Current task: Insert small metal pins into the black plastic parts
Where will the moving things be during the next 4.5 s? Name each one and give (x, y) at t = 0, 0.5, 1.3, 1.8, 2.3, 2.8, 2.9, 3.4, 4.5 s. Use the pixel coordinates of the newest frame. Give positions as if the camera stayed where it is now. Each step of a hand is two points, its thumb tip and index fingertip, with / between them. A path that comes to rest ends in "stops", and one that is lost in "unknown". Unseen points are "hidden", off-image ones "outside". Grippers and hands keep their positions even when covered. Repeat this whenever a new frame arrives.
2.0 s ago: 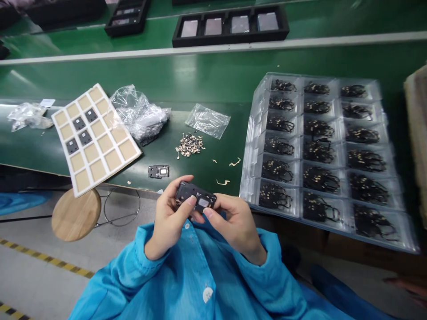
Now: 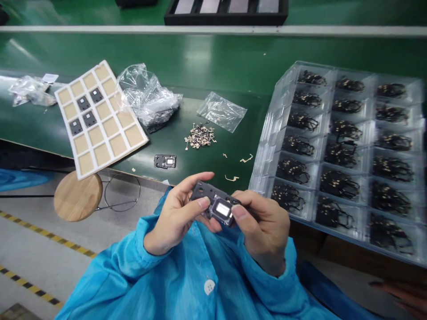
black plastic part with silver square: (216, 203) (217, 205) (206, 194) (208, 194) (207, 193) (208, 191) (208, 191) (209, 192) outside
left hand: (211, 199)/(214, 176) (208, 198)/(212, 178) (203, 194)/(199, 175) (206, 192)/(202, 175) (210, 196)/(205, 176) (214, 195)/(208, 178) (214, 195)/(208, 178) (216, 195)/(212, 177) (262, 192)/(271, 162)
right hand: (231, 203)/(230, 220) (231, 201)/(230, 217) (215, 199)/(214, 205) (222, 196)/(223, 214) (229, 193)/(225, 197) (234, 187)/(227, 196) (235, 186)/(229, 195) (219, 192)/(217, 200) outside

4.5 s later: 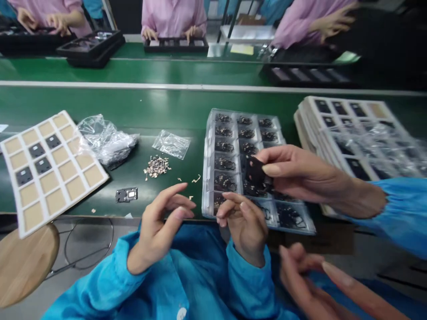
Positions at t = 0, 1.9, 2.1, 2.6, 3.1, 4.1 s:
left hand: (183, 208)/(186, 186) (161, 201)/(156, 200) stops
right hand: (258, 181)/(260, 176) (198, 229)/(191, 241) (208, 234)/(189, 239) (199, 237)/(185, 237) (197, 234)/(184, 237) (198, 240)/(186, 243)

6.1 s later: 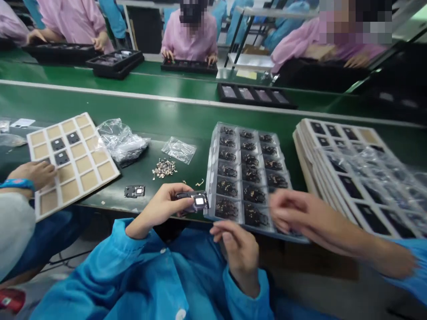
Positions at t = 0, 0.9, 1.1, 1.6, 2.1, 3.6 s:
black plastic part with silver square: (192, 199) (175, 223) (174, 222) (168, 219) (160, 210) (164, 216)
left hand: (198, 200)/(194, 199) (188, 229)/(177, 232) (187, 229)/(179, 232) (178, 222)/(172, 237) (170, 211)/(169, 225) (155, 215)/(163, 210)
right hand: (222, 212)/(214, 212) (186, 222)/(188, 243) (183, 221)/(187, 240) (174, 218)/(179, 236) (166, 210)/(169, 225) (171, 214)/(164, 212)

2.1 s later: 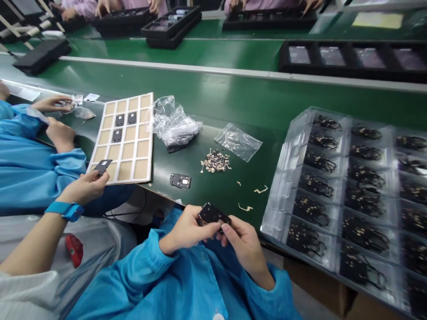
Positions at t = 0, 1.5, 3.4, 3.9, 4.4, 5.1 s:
black plastic part with silver square: (214, 217) (219, 227) (206, 208) (205, 189) (196, 184) (197, 183)
left hand: (229, 224)/(219, 233) (205, 219)/(214, 214) (201, 208)/(201, 201) (193, 187)/(196, 178) (189, 182)/(191, 174) (195, 190)/(192, 174)
right hand: (222, 220)/(219, 235) (225, 223)/(217, 220) unknown

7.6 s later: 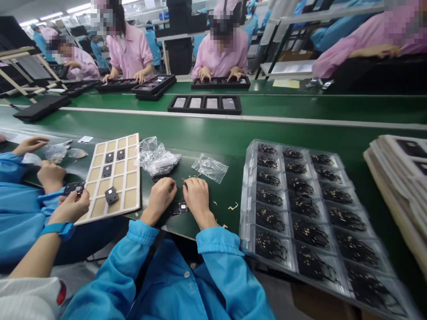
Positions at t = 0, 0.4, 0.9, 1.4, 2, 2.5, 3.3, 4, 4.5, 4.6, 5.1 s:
small thin metal pin strip: hidden (175, 187) (188, 218) (187, 214) (185, 214) (184, 214) (189, 218) (189, 224) stops
left hand: (172, 184)/(175, 188) (169, 192)/(171, 195) (185, 218)/(186, 222) (184, 217)/(189, 216) (183, 216)/(184, 212) (182, 218)/(186, 214) (192, 227)/(193, 217) (188, 229)/(190, 230) stops
right hand: (186, 185)/(183, 185) (188, 181)/(187, 174) (190, 219)/(186, 221) (189, 218)/(183, 218) (189, 214)/(183, 216) (188, 216)/(183, 219) (190, 218)/(185, 222) (191, 220)/(188, 225) (192, 225)/(189, 224) (192, 224)/(189, 225) (192, 226)/(190, 228)

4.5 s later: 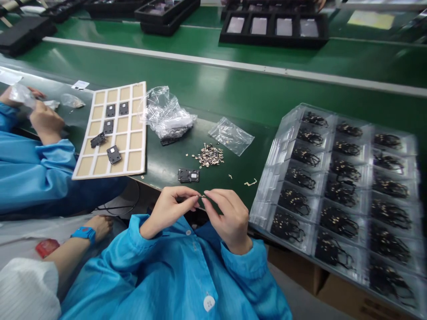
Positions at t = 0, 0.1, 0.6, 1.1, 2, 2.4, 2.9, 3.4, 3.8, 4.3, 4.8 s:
black plastic part with silver square: (189, 176) (189, 176) (189, 176) (189, 176) (189, 176) (189, 176) (189, 176) (189, 176) (189, 174) (189, 180) (193, 194)
small thin metal pin strip: (202, 196) (202, 197) (203, 198) (205, 196) (203, 196) (192, 188) (189, 194) (193, 197) (199, 202) (200, 201) (191, 220)
left hand: (203, 198)/(202, 199) (203, 199)/(203, 200) (199, 200)/(205, 200) (202, 204)/(207, 200) (198, 199)/(204, 199) (193, 190)/(193, 191) (188, 192)/(189, 191) (191, 204)/(200, 200) (186, 185)/(184, 162) (184, 178)/(182, 177) (190, 189)/(194, 187)
right hand: (206, 197)/(202, 195) (206, 196)/(202, 196) (207, 199)/(204, 200) (209, 198)/(201, 198) (212, 196)/(205, 199) (234, 181)/(222, 174) (188, 197)/(184, 197) (194, 200)/(188, 201) (203, 201)/(198, 202) (203, 199)/(198, 202) (199, 226)/(191, 231)

